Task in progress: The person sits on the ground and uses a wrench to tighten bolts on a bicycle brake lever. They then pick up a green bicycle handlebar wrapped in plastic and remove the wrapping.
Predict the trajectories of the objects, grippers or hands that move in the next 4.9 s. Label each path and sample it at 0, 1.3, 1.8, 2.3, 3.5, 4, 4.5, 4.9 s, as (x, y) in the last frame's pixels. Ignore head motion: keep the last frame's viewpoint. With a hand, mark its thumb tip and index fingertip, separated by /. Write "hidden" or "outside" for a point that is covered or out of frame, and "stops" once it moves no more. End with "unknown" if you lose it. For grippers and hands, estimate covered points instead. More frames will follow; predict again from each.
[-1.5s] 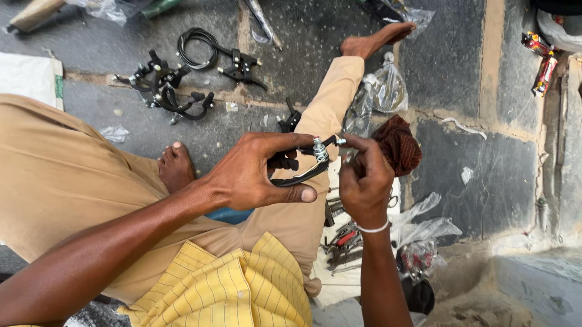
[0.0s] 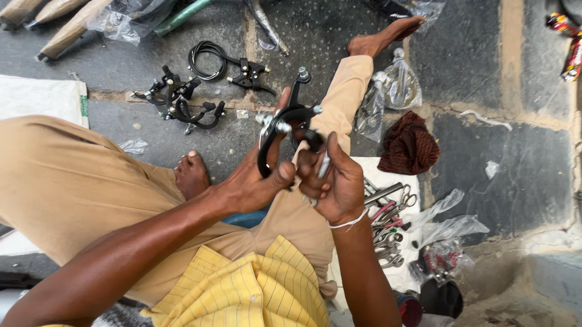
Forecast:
black U-shaped brake caliper: (284, 132) (299, 141) (270, 150) (264, 173) (258, 199) (239, 245) (241, 244) (244, 247)
small silver wrench: (323, 169) (300, 158) (320, 163) (270, 188) (282, 195) (258, 207) (265, 210) (259, 229)
left hand: (293, 176)/(283, 93) (296, 145)/(297, 131) (288, 178)/(291, 148) (266, 196)/(261, 155) (256, 216)/(268, 180) (237, 221)/(248, 229) (232, 210)/(253, 233) (239, 212)/(255, 234)
right hand: (340, 135)/(305, 142) (301, 162)/(295, 167) (318, 171)/(314, 166) (270, 203)/(262, 198) (299, 198)/(302, 190) (258, 219)/(253, 217) (263, 224)/(259, 209) (266, 232)/(260, 222)

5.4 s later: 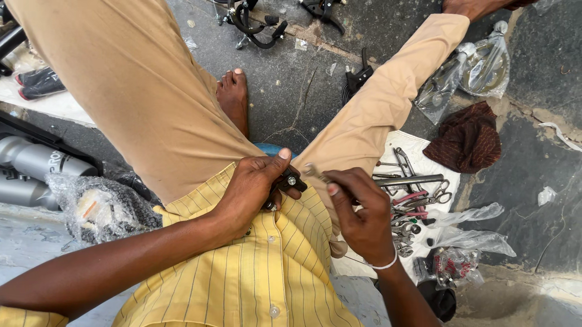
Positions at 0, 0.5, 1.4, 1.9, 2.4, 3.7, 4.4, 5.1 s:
small silver wrench: (322, 177) (323, 179) (306, 194) (310, 179) (323, 181) (313, 183) (314, 177) (315, 175)
right hand: (331, 183)/(327, 173) (335, 179)/(327, 172) (311, 199)/(313, 193) (331, 180)/(316, 174) (337, 186)/(333, 179) (329, 183)/(331, 185) (329, 179)/(335, 179) (315, 181)/(325, 177)

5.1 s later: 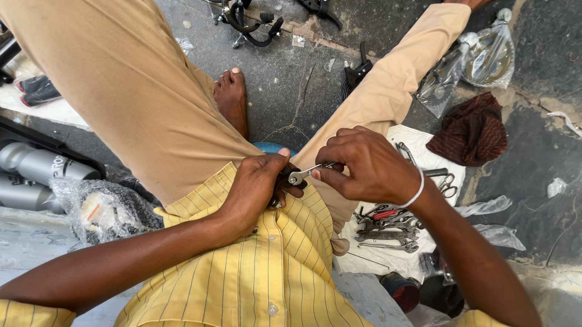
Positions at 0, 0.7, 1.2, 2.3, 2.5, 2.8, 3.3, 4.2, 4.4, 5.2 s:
black U-shaped brake caliper: (285, 183) (283, 181) (285, 183) (286, 182) (290, 184) (296, 184) stops
small silver wrench: (312, 170) (318, 180) (311, 172) (322, 195) (311, 201) (324, 175) (320, 183) (313, 171) (318, 174) (324, 170)
left hand: (285, 151)/(297, 178) (281, 149)/(294, 172) (286, 149)/(298, 177) (290, 151)/(301, 172) (293, 152)/(302, 177) (298, 154)/(307, 182) stops
right hand: (312, 176)/(322, 172) (320, 182)/(321, 185) (315, 179)/(330, 177) (322, 198)/(316, 194) (311, 207)/(304, 203) (336, 177)/(334, 174) (328, 187)/(326, 183) (332, 161)/(319, 153) (334, 169)/(338, 169) (330, 177)/(339, 170)

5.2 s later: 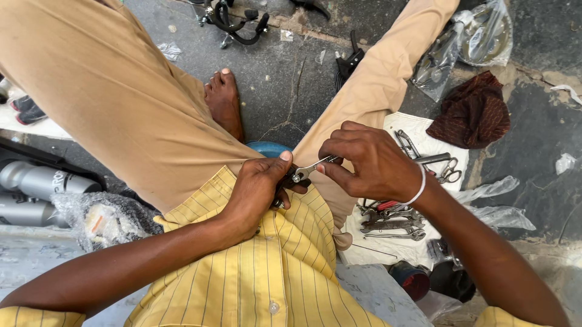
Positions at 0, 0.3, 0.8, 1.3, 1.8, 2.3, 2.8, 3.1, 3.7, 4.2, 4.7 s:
black U-shaped brake caliper: (288, 183) (287, 185) (282, 184) (252, 164) (258, 155) (282, 173) (279, 174) (274, 183) (275, 178) stops
small silver wrench: (315, 165) (314, 174) (309, 184) (296, 156) (285, 155) (302, 184) (304, 189) (279, 169) (287, 163) (302, 150) (301, 161)
left hand: (289, 152)/(299, 182) (286, 154)/(300, 179) (279, 153)/(294, 173) (228, 95)/(245, 115) (262, 135)/(280, 152) (280, 143)/(290, 179) (291, 151)/(296, 184) (277, 140)/(293, 179) (262, 122)/(295, 151) (267, 131)/(289, 149) (271, 127)/(296, 156)
right hand: (322, 172)/(331, 163) (316, 178)/(334, 175) (316, 186)/(322, 192) (285, 176)/(284, 178) (291, 167)/(281, 159) (308, 189)/(305, 208) (327, 196)/(313, 189) (302, 158)/(304, 144) (288, 172)/(299, 167) (297, 158)/(301, 151) (293, 166)/(295, 157)

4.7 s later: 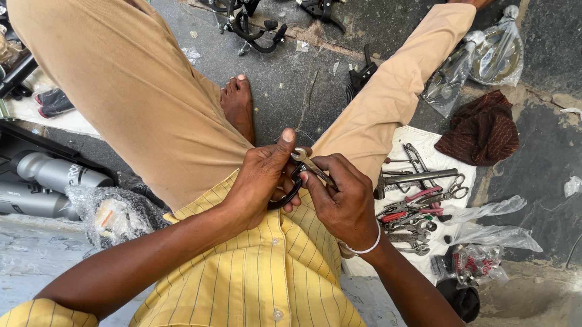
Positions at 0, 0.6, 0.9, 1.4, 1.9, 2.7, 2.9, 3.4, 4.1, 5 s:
black U-shaped brake caliper: (289, 184) (292, 183) (298, 184) (301, 188) (299, 190) (302, 190) (300, 193) (299, 194) (295, 179) (255, 6)
small silver wrench: (314, 168) (316, 171) (334, 168) (316, 179) (325, 204) (325, 193) (337, 190) (321, 185) (403, 128) (347, 81)
left hand: (285, 133)/(308, 162) (288, 135)/(309, 174) (290, 138)/(315, 173) (299, 148)/(314, 191) (301, 143)/(319, 181) (305, 145)/(318, 186) (305, 145)/(317, 188) (302, 149)/(314, 193) (301, 212)/(301, 169) (276, 19)/outside
right hand: (305, 173)/(308, 164) (309, 171)/(315, 174) (357, 165)/(349, 161) (342, 171)/(325, 168) (330, 206)/(326, 203) (330, 193)/(337, 200) (346, 192)/(345, 189) (336, 183)/(350, 183) (411, 137)/(396, 152) (351, 80)/(340, 91)

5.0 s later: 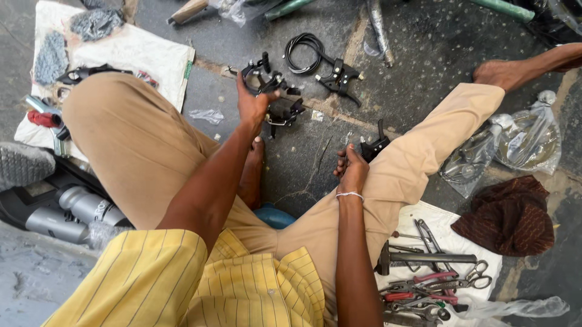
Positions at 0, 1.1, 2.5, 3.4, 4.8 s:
black U-shaped brake caliper: (261, 80) outside hidden hidden hidden
bunch of black brake calipers: (282, 109) outside hidden hidden hidden
coiled black brake cable: (304, 54) (304, 54) (304, 54) (299, 74) hidden
pair of black brake levers: (376, 144) (376, 144) (368, 130) (380, 139) (379, 136)
left hand: (278, 91)/(235, 65) outside (295, 81)/(300, 43) (308, 84)/(310, 72) (159, 148)/(153, 144)
right hand: (351, 145)/(340, 154) (346, 154)/(342, 153) (368, 145)/(371, 150) (344, 154)/(350, 157) (367, 149)/(374, 142)

